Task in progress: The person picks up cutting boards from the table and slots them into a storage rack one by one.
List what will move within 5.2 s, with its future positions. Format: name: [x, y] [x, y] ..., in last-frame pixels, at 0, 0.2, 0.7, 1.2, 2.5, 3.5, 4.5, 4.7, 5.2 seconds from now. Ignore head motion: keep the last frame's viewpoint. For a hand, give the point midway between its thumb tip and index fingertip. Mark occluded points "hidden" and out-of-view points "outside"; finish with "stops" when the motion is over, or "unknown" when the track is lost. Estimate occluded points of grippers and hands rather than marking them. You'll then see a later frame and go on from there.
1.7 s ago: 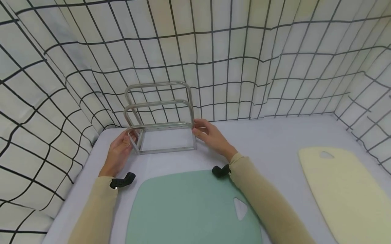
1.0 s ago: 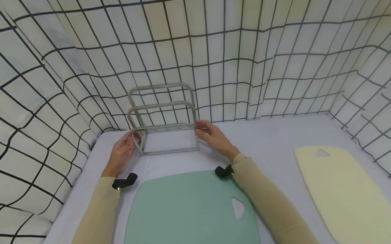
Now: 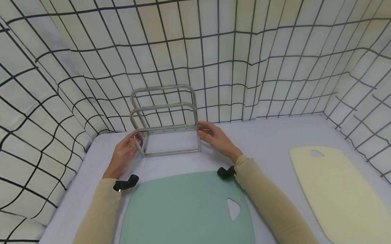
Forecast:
metal wire storage rack: [166, 121] [168, 120] [168, 120] [169, 120] [171, 120] [174, 120] [179, 119] stops
left hand: [130, 134] [131, 133] [132, 134] [133, 133] [137, 133] [140, 133] [145, 132] stops
right hand: [190, 128] [191, 128] [192, 128] [193, 128] [196, 127] [198, 127] [203, 127] stops

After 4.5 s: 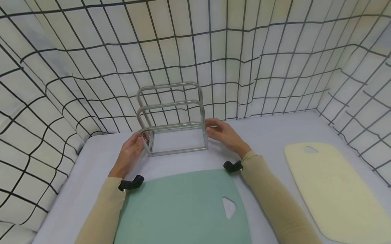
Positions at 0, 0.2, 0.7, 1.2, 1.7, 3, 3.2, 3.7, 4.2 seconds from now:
metal wire storage rack: [173, 119] [174, 119] [175, 119] [178, 118] [180, 118] [185, 118] stops
left hand: [138, 132] [139, 133] [141, 132] [143, 132] [146, 132] [150, 132] [151, 132] unknown
right hand: [197, 126] [198, 126] [200, 126] [202, 125] [205, 124] [209, 124] stops

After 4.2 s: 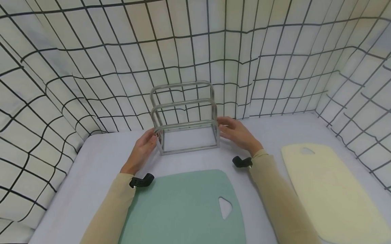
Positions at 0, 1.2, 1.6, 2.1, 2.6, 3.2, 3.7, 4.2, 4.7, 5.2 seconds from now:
metal wire storage rack: [186, 118] [186, 118] [186, 118] [189, 118] [191, 119] [195, 119] [197, 119] [199, 120] [202, 119] [203, 120]
right hand: [209, 123] [210, 123] [210, 123] [213, 124] [216, 125] [218, 125] [221, 125] [223, 125] [226, 125] [227, 125]

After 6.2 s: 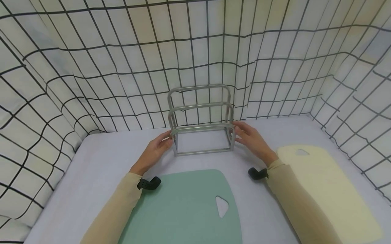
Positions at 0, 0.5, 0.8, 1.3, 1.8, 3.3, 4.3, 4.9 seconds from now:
left hand: [165, 135] [164, 141] [165, 147] [164, 152] [166, 159] [175, 168] [182, 171] [181, 174]
right hand: [225, 125] [224, 129] [225, 132] [229, 137] [225, 151] [225, 190] [224, 209] [223, 208]

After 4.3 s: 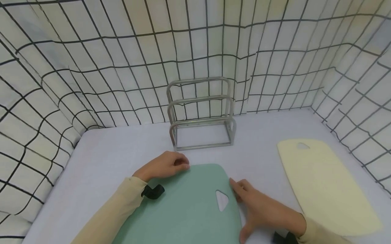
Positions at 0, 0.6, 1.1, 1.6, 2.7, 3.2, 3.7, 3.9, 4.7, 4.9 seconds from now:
mint green cutting board: [178, 208] [177, 207] [177, 207] [172, 206] [163, 208] stops
left hand: [182, 166] [180, 169] [179, 170] [172, 169] [157, 169] [158, 168] [159, 167] stops
right hand: [224, 204] [223, 202] [222, 202] [219, 196] [212, 193] [211, 200] [211, 199] [211, 199] [213, 195] [213, 199]

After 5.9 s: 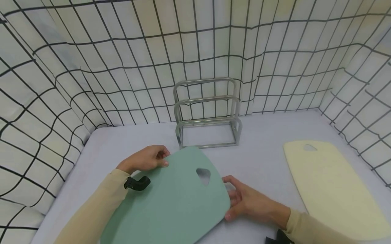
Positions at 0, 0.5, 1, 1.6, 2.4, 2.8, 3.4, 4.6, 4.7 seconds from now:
mint green cutting board: [166, 202] [166, 201] [166, 198] [164, 194] [164, 189] [164, 188] [164, 186] [164, 182] [163, 182]
left hand: [162, 160] [160, 158] [156, 157] [149, 153] [142, 150] [139, 148] [136, 148] [131, 147] [131, 147]
right hand: [213, 198] [213, 191] [215, 185] [213, 180] [214, 165] [214, 157] [211, 147] [206, 145] [205, 147]

